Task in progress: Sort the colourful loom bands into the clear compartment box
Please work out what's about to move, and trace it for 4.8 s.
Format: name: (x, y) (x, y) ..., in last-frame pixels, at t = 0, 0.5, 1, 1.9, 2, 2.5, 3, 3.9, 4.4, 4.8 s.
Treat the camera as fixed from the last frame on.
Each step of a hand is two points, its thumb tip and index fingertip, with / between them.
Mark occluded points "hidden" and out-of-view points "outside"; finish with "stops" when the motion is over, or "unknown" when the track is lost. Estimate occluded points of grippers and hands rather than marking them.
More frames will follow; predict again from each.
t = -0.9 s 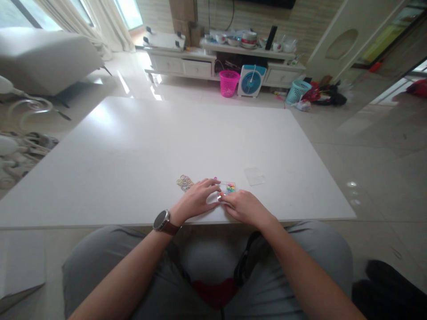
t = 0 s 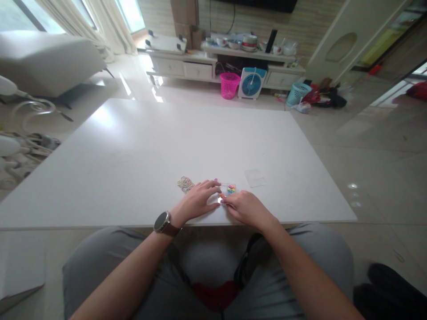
left hand: (218, 203)/(224, 195) (217, 202)/(224, 193) (209, 192)/(215, 194) (219, 204)/(225, 190) (219, 205)/(225, 190) (210, 199)/(223, 186) (210, 194)/(219, 188) (220, 199)/(222, 199) (220, 205)/(227, 187) (219, 205)/(227, 187)
right hand: (227, 205)/(223, 203) (227, 205)/(223, 203) (228, 201)/(227, 199) (228, 202)/(225, 201) (226, 203)/(223, 202) (227, 205)/(221, 201) (227, 201)/(223, 198) (227, 203)/(223, 190) (225, 208)/(220, 201) (227, 210)/(220, 201)

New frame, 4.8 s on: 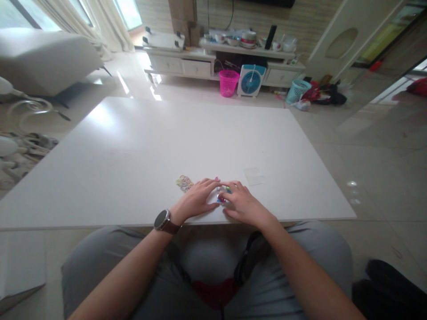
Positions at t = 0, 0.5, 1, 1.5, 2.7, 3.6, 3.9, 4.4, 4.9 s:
clear compartment box: (225, 195) (225, 195) (224, 197) (225, 196) (225, 196) (211, 194) (210, 194) (211, 193) (215, 193)
small pink pieces: (217, 179) (217, 179) (214, 182) (211, 186) hidden hidden hidden hidden hidden
left hand: (218, 203)/(226, 186) (215, 203)/(225, 185) (210, 190)/(217, 186) (214, 189)/(216, 190) (183, 177)/(183, 175) (190, 189)/(195, 189) (189, 188)/(191, 190) (195, 185)/(195, 187) (215, 194)/(218, 194)
right hand: (226, 209)/(219, 200) (226, 207)/(219, 198) (225, 202)/(223, 189) (232, 195)/(229, 187) (231, 205)/(223, 192) (222, 203)/(215, 196) (224, 201)/(217, 195) (225, 200)/(219, 195) (229, 195)/(224, 191)

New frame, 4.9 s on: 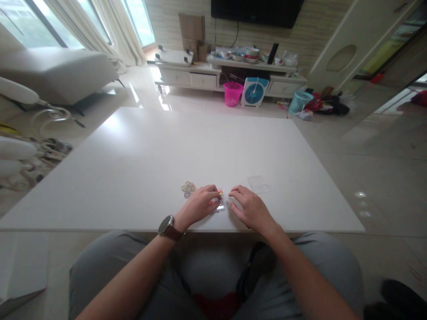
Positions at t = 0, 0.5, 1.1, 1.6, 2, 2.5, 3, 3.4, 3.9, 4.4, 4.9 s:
left hand: (219, 202)/(223, 202) (195, 183)/(200, 182) (180, 186)/(181, 185) (182, 192)/(183, 192) (185, 192)/(186, 192) (185, 191)/(184, 195) (214, 199)/(213, 200) (218, 204)/(220, 205) (218, 201)/(219, 202) (190, 194)/(190, 194) (188, 197)/(188, 199)
right hand: (233, 203)/(228, 199) (227, 213)/(220, 207) (229, 211)/(222, 204) (230, 211)/(222, 203) (230, 211)/(222, 203) (230, 210)/(222, 203) (231, 208)/(223, 201) (230, 209)/(222, 201) (230, 209)/(221, 202) stops

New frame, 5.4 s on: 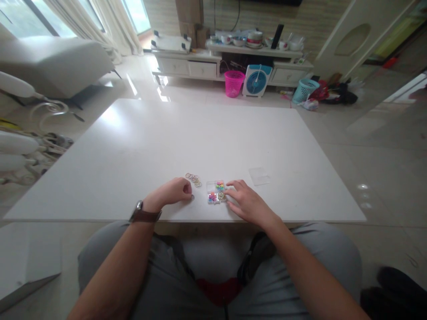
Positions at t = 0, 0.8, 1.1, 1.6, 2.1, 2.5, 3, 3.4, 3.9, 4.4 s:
left hand: (188, 197)/(187, 197) (186, 200)/(185, 202) (187, 198)/(186, 199) (186, 197)/(185, 200) (186, 198)/(186, 199) (191, 191)/(189, 194) (219, 194)/(220, 195) (216, 194)/(223, 193) (192, 173)/(197, 171) (195, 182)/(195, 184)

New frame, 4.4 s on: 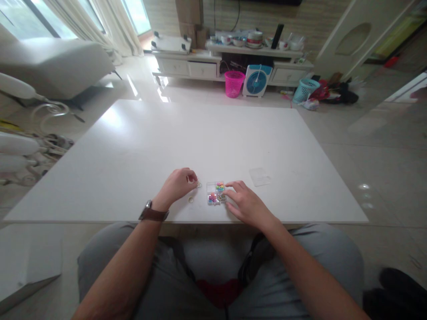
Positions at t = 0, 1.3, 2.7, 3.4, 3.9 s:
bunch of colourful loom bands: (195, 181) (195, 181) (196, 182) (204, 181) (197, 179)
left hand: (195, 183)/(195, 184) (197, 175)/(200, 174) (192, 177)/(190, 182) (206, 183)/(208, 186) (197, 182)/(195, 180)

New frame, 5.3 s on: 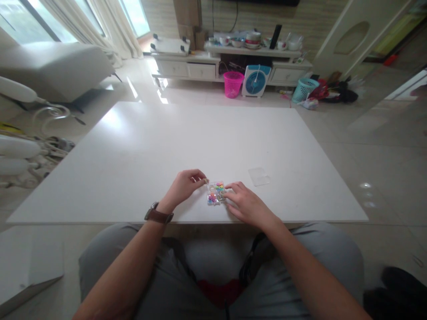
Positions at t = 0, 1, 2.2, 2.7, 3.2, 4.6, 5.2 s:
bunch of colourful loom bands: (202, 180) (212, 188) stops
left hand: (207, 180)/(206, 182) (211, 187)/(213, 189) (207, 189)/(214, 190) (198, 182)/(204, 184) (195, 182)/(195, 182) (205, 181)/(204, 184) (210, 183)/(210, 186)

